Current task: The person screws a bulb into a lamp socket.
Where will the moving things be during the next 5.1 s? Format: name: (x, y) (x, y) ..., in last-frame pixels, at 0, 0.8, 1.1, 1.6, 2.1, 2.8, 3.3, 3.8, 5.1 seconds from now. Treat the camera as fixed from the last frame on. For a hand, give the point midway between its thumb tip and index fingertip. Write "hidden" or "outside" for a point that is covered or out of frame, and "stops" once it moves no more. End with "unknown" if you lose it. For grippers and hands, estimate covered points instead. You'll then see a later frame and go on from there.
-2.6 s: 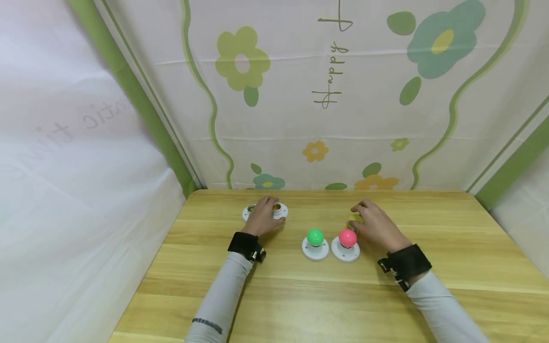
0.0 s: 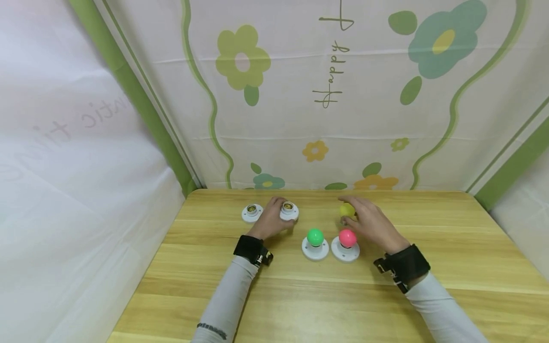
yellow light bulb: (347, 212) (340, 210) (338, 208) (337, 203) (335, 200) (330, 201) (326, 206) stops
white lamp socket: (288, 212) (299, 212) (302, 213) (307, 213) (311, 211) (320, 218) (319, 223) stops
left hand: (291, 212) (302, 213) (306, 214) (310, 213) (316, 214) (326, 221) (329, 222) stops
right hand: (342, 211) (339, 212) (339, 211) (337, 206) (334, 202) (329, 203) (324, 208) stops

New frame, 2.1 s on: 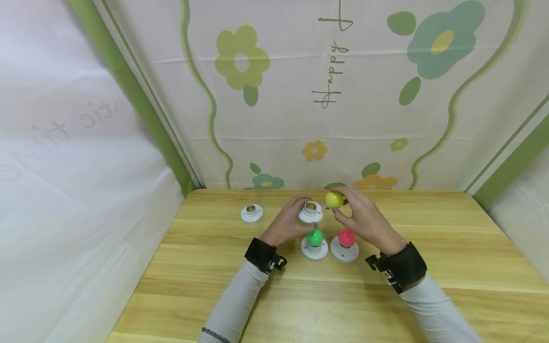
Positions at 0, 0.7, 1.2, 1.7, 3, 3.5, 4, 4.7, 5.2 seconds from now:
white lamp socket: (311, 212) (319, 218) (318, 223) (320, 224) (320, 224) stops
left hand: (315, 214) (325, 221) (328, 222) (329, 223) stops
right hand: (333, 202) (328, 203) (323, 208) (324, 209) (325, 210) (324, 210) (329, 210) stops

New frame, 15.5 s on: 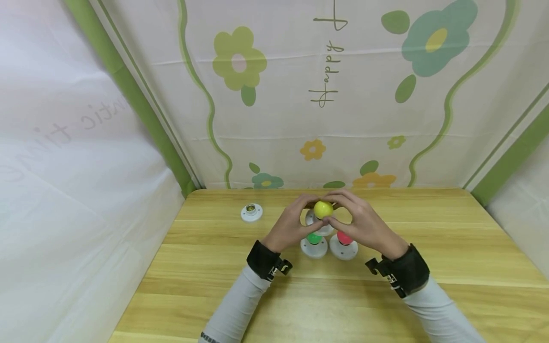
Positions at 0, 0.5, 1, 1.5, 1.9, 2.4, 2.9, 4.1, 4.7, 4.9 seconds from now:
yellow light bulb: (323, 210) (321, 211) (307, 212) (292, 214) (286, 218) (284, 227) (284, 232) stops
white lamp socket: (318, 223) (318, 224) (306, 225) (293, 227) (289, 230) (287, 238) (288, 243) stops
left hand: (325, 214) (324, 215) (310, 216) (295, 216) (289, 221) (286, 231) (287, 236) (278, 216) (261, 207) (259, 206)
right hand: (325, 212) (326, 213) (336, 212) (344, 214) (351, 215) (353, 215) (355, 215) (359, 208) stops

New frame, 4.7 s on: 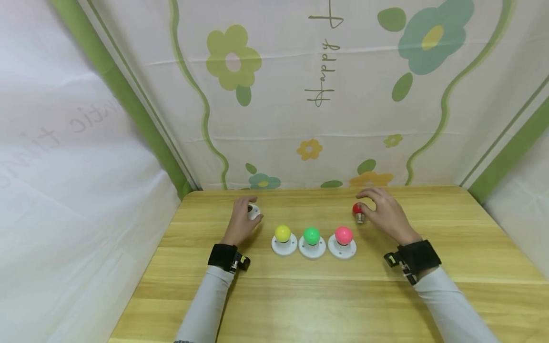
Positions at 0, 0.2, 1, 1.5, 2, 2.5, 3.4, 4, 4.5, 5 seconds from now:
white lamp socket: (251, 212) (251, 212) (250, 213) (250, 213) (252, 212) (257, 212) (269, 207) (278, 206) (288, 209) (297, 211)
red light bulb: (359, 212) (359, 212) (360, 211) (359, 211) (359, 210) (357, 207) (349, 203) (344, 203) (340, 203) (337, 201)
left hand: (258, 208) (256, 207) (252, 213) (251, 215) (253, 214) (259, 214) (271, 209) (281, 208) (292, 210) (302, 213)
right hand: (361, 204) (359, 205) (359, 206) (361, 208) (360, 207) (358, 207) (346, 204) (342, 205) (337, 205) (335, 205)

